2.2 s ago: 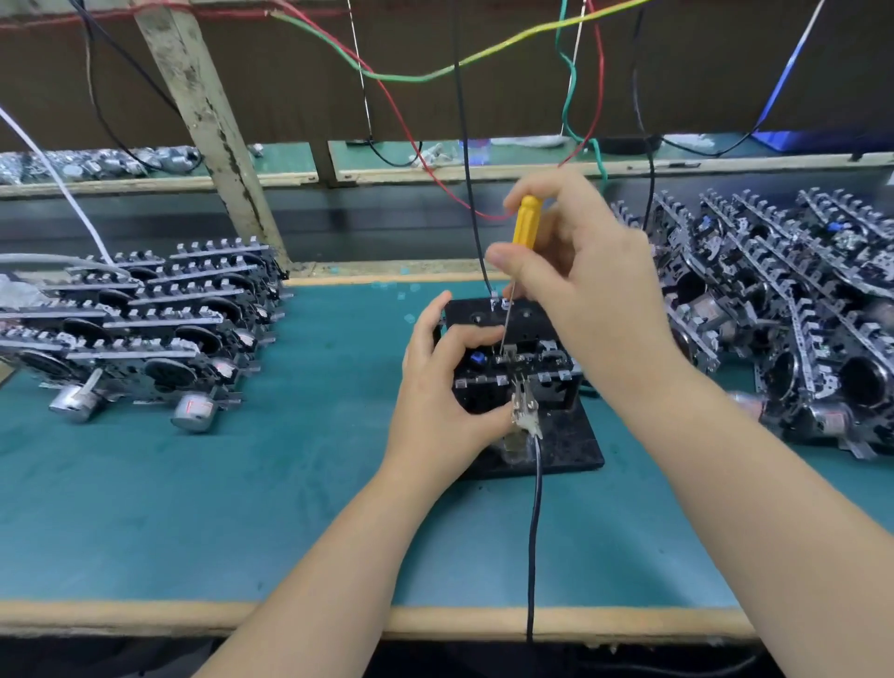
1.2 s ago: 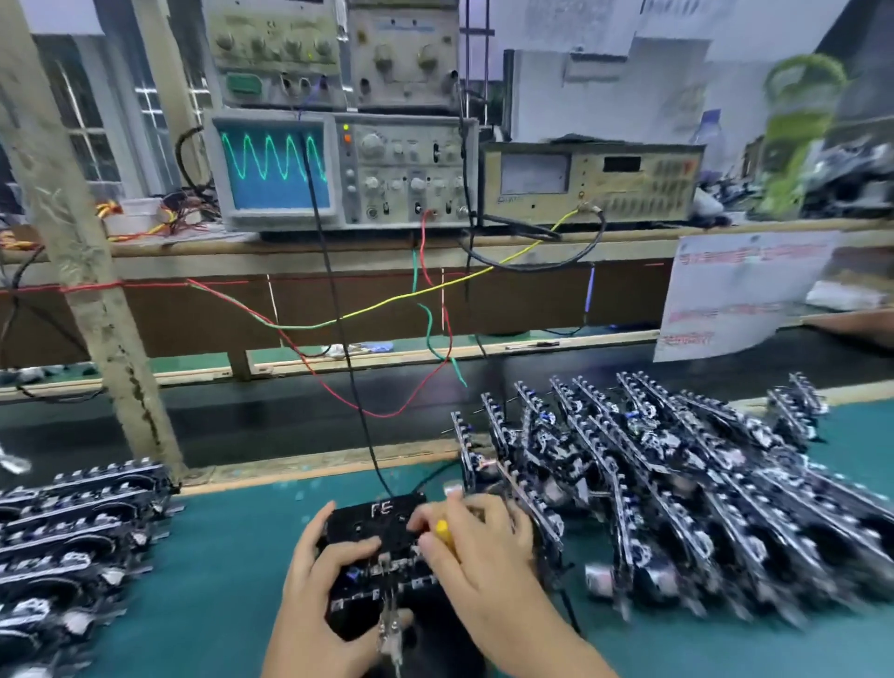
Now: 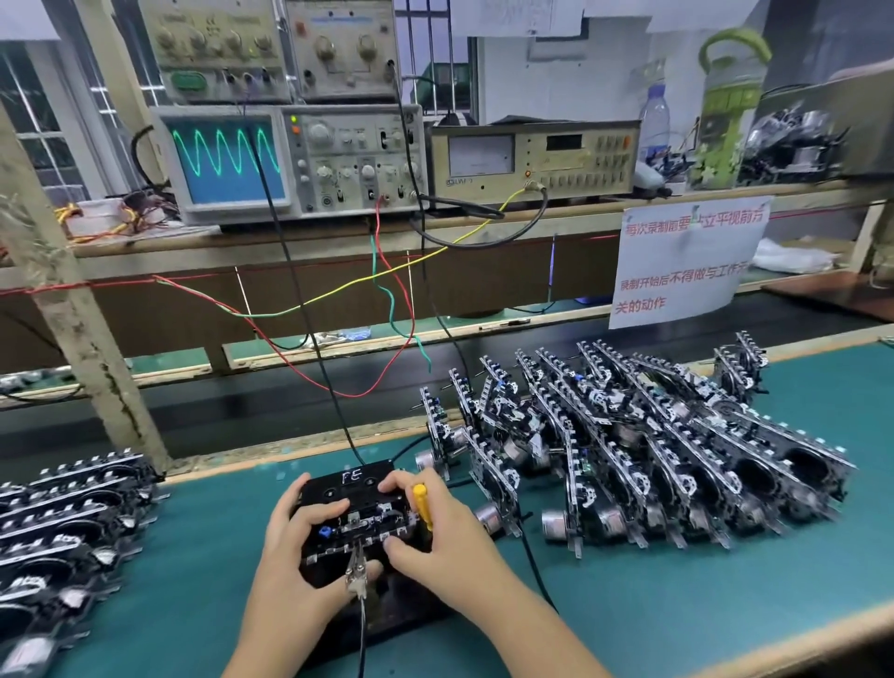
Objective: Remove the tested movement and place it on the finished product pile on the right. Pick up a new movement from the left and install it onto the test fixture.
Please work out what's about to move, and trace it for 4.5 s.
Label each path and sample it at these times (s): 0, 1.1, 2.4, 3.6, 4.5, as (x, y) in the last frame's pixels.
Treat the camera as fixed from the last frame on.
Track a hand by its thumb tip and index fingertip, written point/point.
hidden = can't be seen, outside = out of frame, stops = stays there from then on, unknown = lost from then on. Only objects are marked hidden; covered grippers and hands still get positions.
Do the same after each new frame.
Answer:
yellow-handled screwdriver: (422, 500) (456, 457) (437, 473) (450, 456) (438, 502)
black test cassette marked FE: (349, 489) hidden hidden (380, 484) (343, 492)
cassette deck movement with motor: (358, 528) (304, 508) (292, 546) (383, 520) (359, 528)
metal test probe with black cable: (358, 570) (367, 646) (367, 646) (367, 646) (359, 572)
left hand: (390, 580)/(356, 509) (282, 459)/(336, 458) (280, 529)/(297, 467) (397, 547)/(393, 445) (384, 572)/(353, 521)
right hand: (385, 538)/(384, 489) (447, 451)/(445, 452) (421, 468)/(423, 467) (428, 454)/(418, 457) (395, 539)/(420, 509)

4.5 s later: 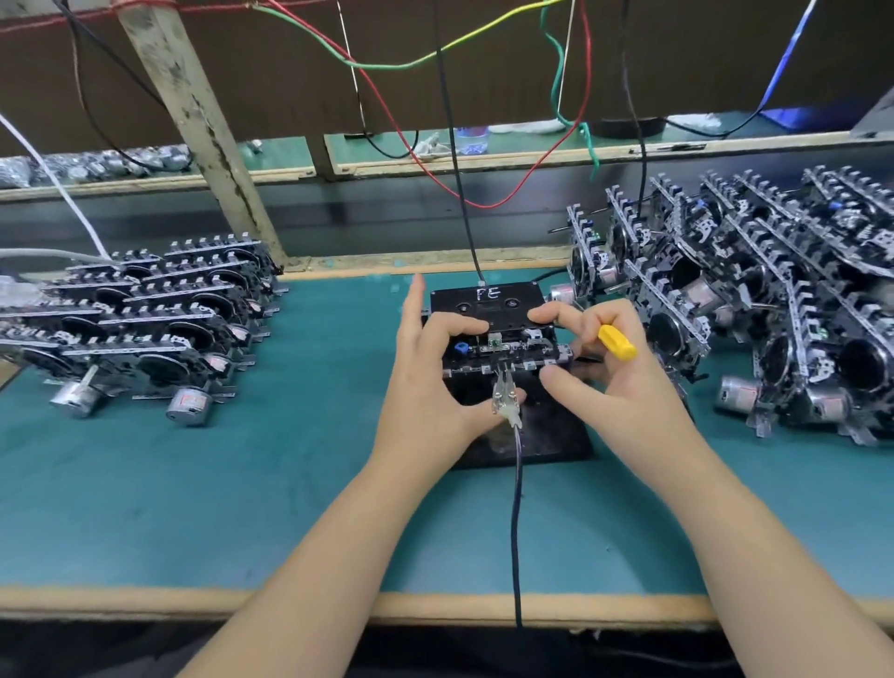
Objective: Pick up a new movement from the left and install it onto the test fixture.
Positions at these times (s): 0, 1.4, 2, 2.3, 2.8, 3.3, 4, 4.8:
metal test probe with black cable: (506, 398) (503, 398) (503, 398) (504, 399) (502, 399) (503, 398) (502, 397) (521, 474)
left hand: (520, 403)/(496, 343) (525, 407)/(499, 336) (528, 412)/(503, 338) (529, 411)/(502, 339) (528, 412)/(504, 340) (529, 411)/(503, 339) (528, 411)/(501, 340) (472, 296)/(469, 269)
right hand: (545, 372)/(585, 345) (539, 373)/(573, 333) (540, 372)/(573, 333) (540, 371)/(576, 336) (541, 374)/(583, 350) (541, 371)/(585, 346) (540, 371)/(575, 337) (531, 371)/(574, 317)

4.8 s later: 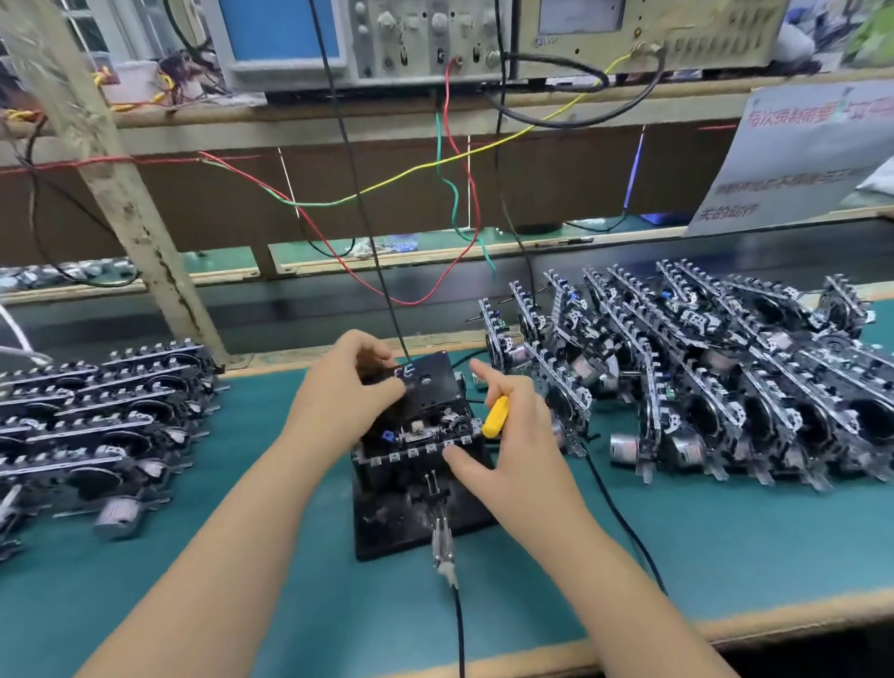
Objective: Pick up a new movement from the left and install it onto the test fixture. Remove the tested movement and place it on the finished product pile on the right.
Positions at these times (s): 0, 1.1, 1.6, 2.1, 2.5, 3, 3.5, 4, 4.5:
yellow-handled screwdriver: (497, 414) (694, 282) (849, 281) (708, 326) (318, 471) (294, 478) (311, 464) (442, 380) (470, 377)
black test cassette marked FE: (416, 386) (294, 501) stops
cassette deck movement with motor: (419, 433) (613, 344) (767, 303) (787, 298) hidden hidden hidden hidden hidden
cassette deck movement with motor: (81, 482) (81, 482) (81, 482) (81, 482) (81, 482) (100, 465) (233, 456) (403, 425) (418, 422)
left hand: (396, 384)/(391, 362) (606, 319)/(588, 275) (745, 239)/(728, 262) (678, 289)/(671, 257) (286, 470)/(289, 444) (162, 452)/(54, 429) (304, 490)/(205, 426) (371, 472)/(343, 342) (367, 471)/(353, 362)
right hand: (447, 446)/(473, 398) (591, 319)/(667, 299) (768, 305)/(829, 283) (653, 344)/(664, 296) (247, 535)/(286, 480) (244, 529)/(276, 489) (199, 536)/(302, 453) (427, 465)/(425, 388) (460, 466)/(454, 381)

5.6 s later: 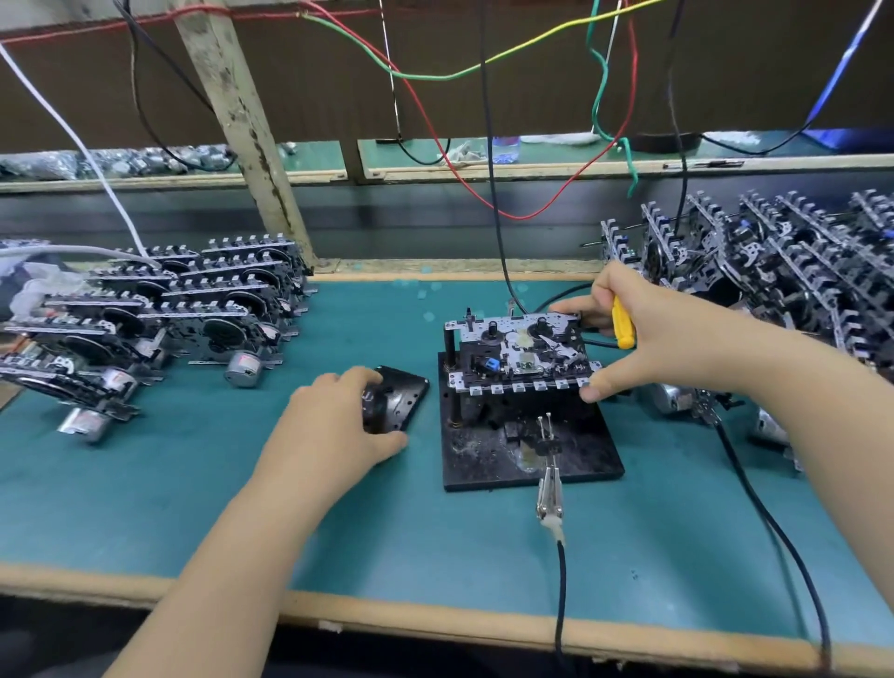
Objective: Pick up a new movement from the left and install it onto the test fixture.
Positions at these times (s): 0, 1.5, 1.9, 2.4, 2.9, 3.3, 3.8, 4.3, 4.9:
yellow-handled screwdriver: (622, 316) (622, 311) (623, 319) (618, 323) (677, 285) (633, 316) (625, 365) (619, 374) (627, 370)
black test cassette marked FE: (388, 401) (516, 324) stops
cassette deck movement with motor: (520, 355) (529, 371) stops
metal test probe with black cable: (550, 496) (549, 493) (542, 422) (532, 418) stops
left hand: (407, 430)/(383, 375) (557, 466)/(528, 345) (542, 429)/(529, 355) (546, 416)/(525, 339) (540, 423)/(523, 347) (538, 426)/(522, 345) (544, 429)/(525, 348) (545, 437)/(534, 353) (546, 436)/(535, 354)
right hand: (578, 401)/(612, 320) (554, 313)/(604, 303) (556, 318)/(605, 313) (552, 317)/(600, 316) (634, 229)/(630, 280) (600, 294)/(574, 314) (569, 364)/(579, 341) (565, 386)/(578, 342) (565, 386)/(600, 343)

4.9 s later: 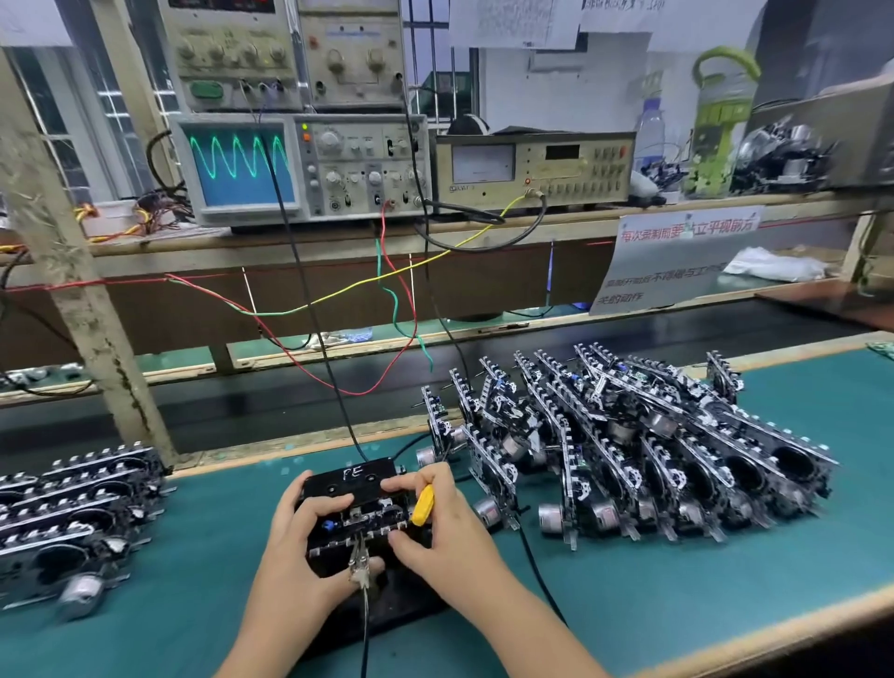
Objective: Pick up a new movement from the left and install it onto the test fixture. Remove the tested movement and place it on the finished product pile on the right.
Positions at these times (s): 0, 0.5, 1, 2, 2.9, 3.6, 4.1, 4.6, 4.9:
yellow-handled screwdriver: (423, 503) (425, 501) (419, 492) (444, 406) (838, 390) (294, 538) (148, 591) (143, 527) (232, 482)
black test cassette marked FE: (352, 484) (352, 484) (354, 481) (182, 601) stops
cassette deck movement with motor: (358, 524) (358, 524) (371, 519) (394, 435) (778, 417) hidden hidden hidden hidden
cassette deck movement with motor: (49, 563) (49, 563) (49, 563) (49, 563) (49, 563) (49, 563) (42, 562) (69, 576) (200, 514)
metal test probe with black cable: (360, 563) (360, 562) (373, 633) stops
left hand: (387, 576)/(363, 506) (386, 577)/(361, 504) (366, 512)/(356, 501) (361, 478)/(350, 416) (719, 336)/(747, 385) unknown
right hand: (388, 527)/(396, 489) (383, 528)/(400, 491) (381, 526)/(400, 484) (395, 448)/(428, 409) (812, 423)/(834, 408) (264, 550)/(267, 510) (118, 619)/(135, 601) (26, 592)/(140, 536) (183, 581)/(226, 497)

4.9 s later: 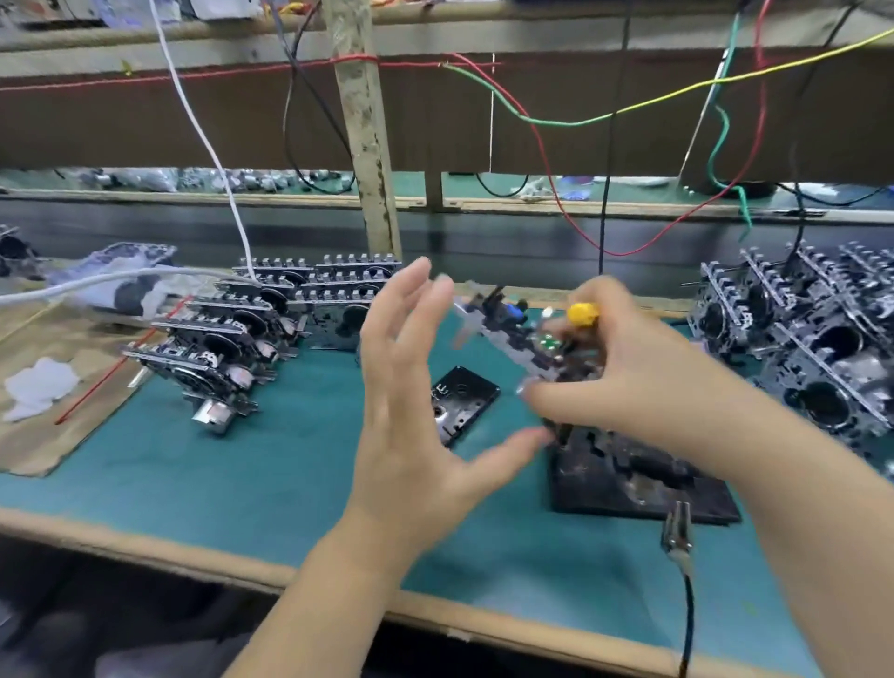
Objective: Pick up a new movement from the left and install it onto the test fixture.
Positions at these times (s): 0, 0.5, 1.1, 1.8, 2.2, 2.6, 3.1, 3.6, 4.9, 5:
yellow-handled screwdriver: (583, 313) (669, 352) (711, 345) (716, 342) (708, 349) (710, 348) (760, 359) (756, 370) (836, 325) (811, 325)
black test cassette marked FE: (455, 403) (455, 403) (455, 403) (455, 403) (514, 369) (588, 326) (657, 354) (655, 356) (647, 356) (647, 356)
cassette deck movement with motor: (528, 340) (625, 381) (646, 389) (638, 386) (634, 386) (638, 386) (672, 402) stops
metal test probe with black cable: (677, 531) (677, 531) (677, 531) (677, 531) (677, 531) (677, 531) (677, 531) (677, 531) (672, 452) (672, 451)
left hand: (536, 413)/(452, 285) (589, 420)/(572, 298) (588, 430)/(575, 330) (584, 429)/(567, 325) (576, 436)/(555, 330) (578, 372)/(585, 327) (644, 410)/(653, 363) (625, 426)/(642, 369) (681, 458)/(660, 379) (682, 458)/(661, 379)
right hand: (527, 407)/(557, 330) (660, 430)/(659, 357) (705, 452)/(700, 347) (701, 438)/(697, 349) (702, 445)/(689, 352) (697, 442)/(690, 354) (693, 362)/(746, 360) (709, 355)/(746, 370) (783, 314)/(777, 333) (768, 324)/(766, 331)

